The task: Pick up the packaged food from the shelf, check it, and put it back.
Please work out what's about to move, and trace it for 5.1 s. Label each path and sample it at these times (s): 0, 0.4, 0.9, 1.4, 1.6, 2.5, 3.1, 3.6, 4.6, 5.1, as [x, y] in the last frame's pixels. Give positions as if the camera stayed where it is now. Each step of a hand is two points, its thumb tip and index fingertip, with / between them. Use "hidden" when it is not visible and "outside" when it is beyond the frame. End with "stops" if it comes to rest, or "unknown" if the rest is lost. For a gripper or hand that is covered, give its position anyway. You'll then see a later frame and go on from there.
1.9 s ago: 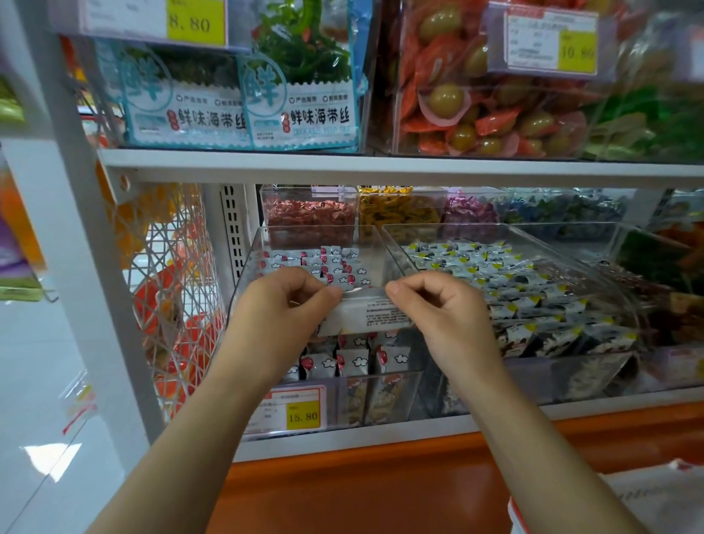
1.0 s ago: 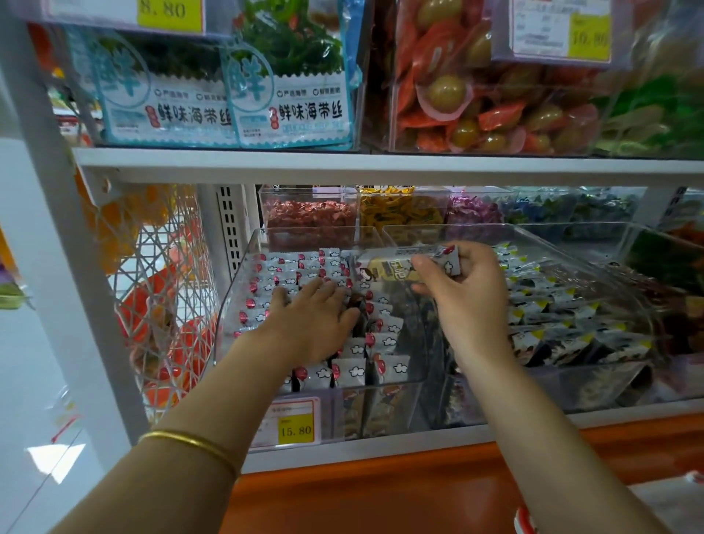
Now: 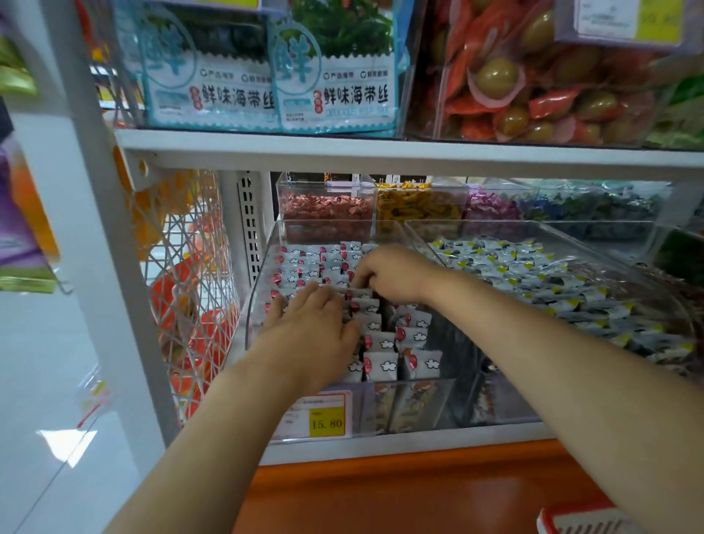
small cartoon-printed snack bar packet: hidden hidden [360, 280] [394, 269] [397, 276] [398, 282] [412, 304] [403, 311] [451, 261] [441, 257]
left hand: [357, 314]/[343, 290] [354, 310]/[341, 291] [350, 307]/[340, 292] [342, 272]/[335, 252] [346, 267]/[355, 271] [370, 286]/[380, 275] [385, 298]/[395, 279] [367, 286]/[376, 303] [367, 284]/[355, 295] [383, 299]/[361, 297]
right hand: [372, 276]/[350, 282] [351, 272]/[354, 267] [350, 268]/[357, 270] [431, 241]/[431, 248] [448, 261]/[441, 265] [445, 272]/[440, 259] [439, 268]/[432, 287] [427, 273]/[418, 283] [471, 245]/[477, 240] [450, 237]/[463, 230]

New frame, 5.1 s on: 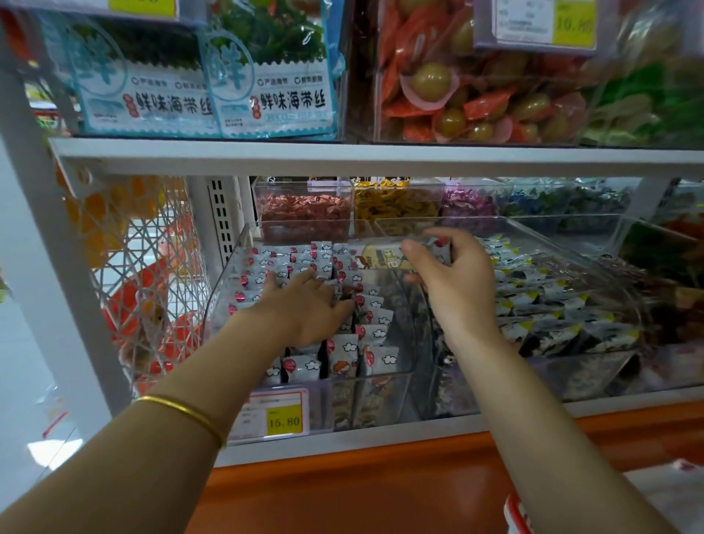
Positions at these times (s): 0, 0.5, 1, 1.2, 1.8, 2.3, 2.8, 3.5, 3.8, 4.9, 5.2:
small cartoon-printed snack bar packet: [398, 255] [335, 256] [329, 275] [329, 284] hidden hidden hidden hidden hidden hidden hidden
small cartoon-printed snack bar packet: hidden hidden hidden hidden hidden [324, 265] [328, 263] [336, 250] [343, 248] [338, 263] [345, 276]
left hand: [349, 298]/[330, 296] [347, 310]/[335, 297] [345, 308]/[336, 292] [341, 308]/[334, 285] [327, 312]/[316, 285] [324, 310]/[309, 292] [315, 311]/[297, 304] [304, 296]/[294, 285] [301, 291]/[295, 270] [276, 262]/[274, 263] [291, 275]/[291, 275]
right hand: [405, 235]/[419, 228] [321, 246]/[330, 232] [314, 276]/[324, 256] [330, 272]/[317, 277] [323, 265]/[325, 267] [321, 249]/[323, 253] [327, 247]/[330, 248] [354, 221]/[358, 227] [362, 220]/[367, 225] [393, 277]/[392, 263] [396, 260]/[393, 269]

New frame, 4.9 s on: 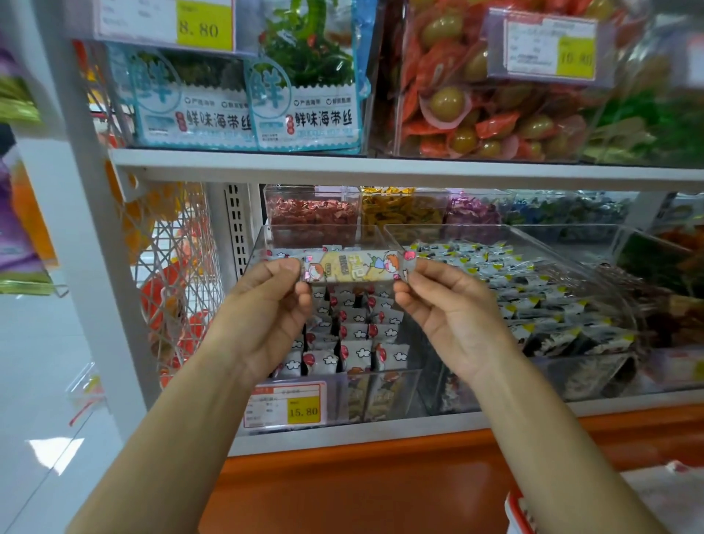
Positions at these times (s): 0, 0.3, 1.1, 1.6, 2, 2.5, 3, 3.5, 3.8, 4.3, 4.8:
small cartoon-printed snack bar packet: [356, 265] [362, 277] [373, 305] [360, 308] [372, 304] [396, 260] [354, 242] [336, 264] hidden hidden hidden
small cartoon-printed snack bar packet: hidden hidden hidden hidden hidden hidden hidden hidden hidden [355, 233] [367, 283]
left hand: [298, 263]/[298, 264] [312, 276]/[313, 275] [355, 289]/[350, 294] [341, 283]/[337, 299] [350, 298]/[356, 282] [322, 254]/[320, 245] [350, 285]/[333, 266] [337, 290]/[326, 270] [335, 289]/[323, 273] [313, 268]/[307, 247] [313, 274]/[324, 289]
right hand: [406, 280]/[406, 266] [409, 263]/[406, 272] [395, 270]/[390, 283] [382, 277]/[374, 282] [394, 272]/[389, 289] [403, 255]/[415, 235] [352, 233]/[362, 215] [339, 256]/[328, 260] [332, 245]/[330, 243] [381, 207]/[379, 211] [417, 267]/[410, 274]

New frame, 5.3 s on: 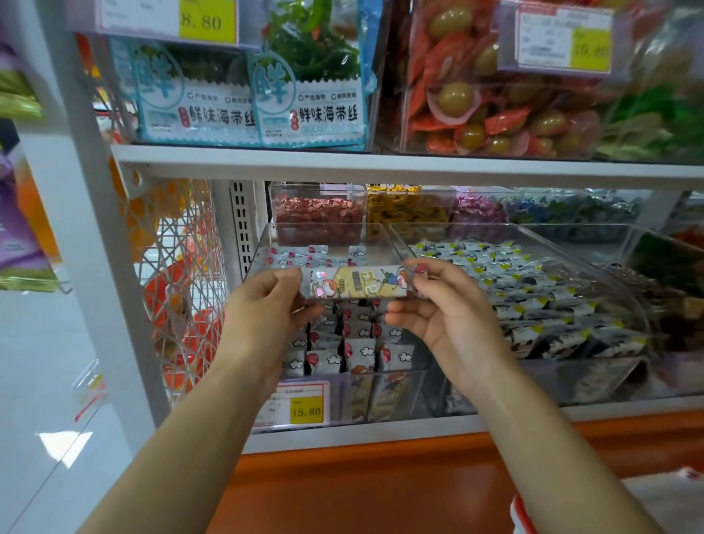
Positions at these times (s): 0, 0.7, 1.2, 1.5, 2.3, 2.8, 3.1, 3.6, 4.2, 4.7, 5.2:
small cartoon-printed snack bar packet: [361, 282] [369, 281] [369, 287] [370, 298] [371, 305] [355, 280] [400, 247] [369, 235] [356, 239] [358, 235] [344, 243]
left hand: [295, 263]/[306, 289] [314, 278]/[319, 281] [329, 279]/[333, 258] [344, 295]/[345, 262] [342, 288]/[339, 283] [315, 275]/[332, 286] [319, 256]/[325, 253] [336, 258]/[334, 258] [334, 268]/[335, 258] [333, 262]/[333, 260] [332, 265]/[333, 266]
right hand: [410, 277]/[401, 267] [425, 271]/[410, 257] [400, 285]/[390, 269] [399, 278]/[392, 280] [400, 279]/[398, 301] [366, 290]/[372, 244] [410, 240]/[421, 221] [375, 222]/[383, 212] [357, 223]/[364, 218] [360, 220]/[369, 211] [336, 239]/[341, 220]

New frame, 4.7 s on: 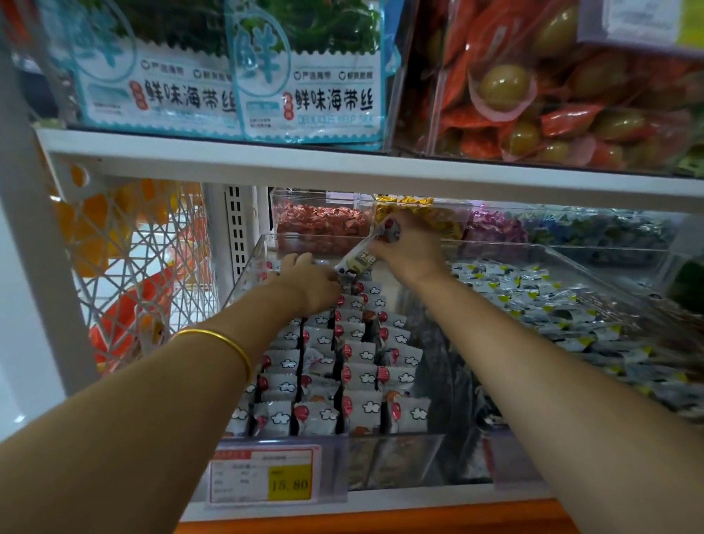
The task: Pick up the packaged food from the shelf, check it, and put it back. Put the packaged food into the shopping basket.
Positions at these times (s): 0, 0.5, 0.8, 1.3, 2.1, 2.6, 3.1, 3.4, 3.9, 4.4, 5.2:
small cartoon-printed snack bar packet: [364, 252] [348, 261] [341, 287] hidden hidden hidden hidden hidden hidden hidden hidden
small cartoon-printed snack bar packet: hidden hidden hidden hidden [373, 325] [386, 348] [386, 363] [394, 352] outside outside outside
left hand: [335, 281]/[335, 278] [333, 286]/[334, 285] [340, 297]/[331, 281] [341, 297]/[330, 271] [373, 328]/[362, 277] [367, 318]/[396, 301] [358, 316]/[400, 317] [397, 355]/[408, 303] [637, 409]/[622, 415] outside outside
right hand: [368, 234]/[378, 225] [340, 256]/[346, 234] [355, 281]/[334, 278] [346, 259]/[345, 252] [399, 298]/[398, 296] [397, 326]/[393, 319] [406, 334]/[401, 320] [426, 334]/[414, 313] [688, 514]/[600, 368] outside outside

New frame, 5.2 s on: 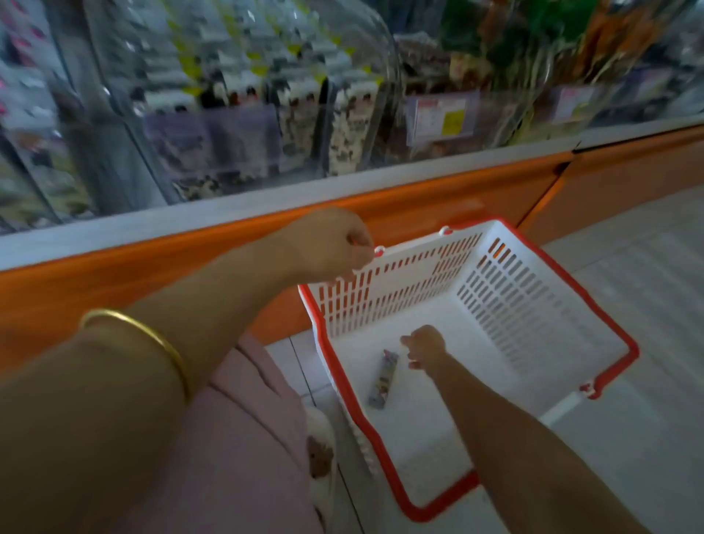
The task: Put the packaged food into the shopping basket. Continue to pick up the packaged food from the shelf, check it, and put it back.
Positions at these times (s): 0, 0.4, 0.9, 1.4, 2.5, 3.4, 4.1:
small cartoon-printed snack bar packet: [55, 176] [55, 176] [55, 176] [55, 176] [55, 176] outside outside
left hand: [377, 248]/[375, 249] [140, 131]/[163, 149] outside outside outside outside outside
right hand: [400, 339]/[409, 339] [195, 39]/[180, 51] outside outside outside outside outside

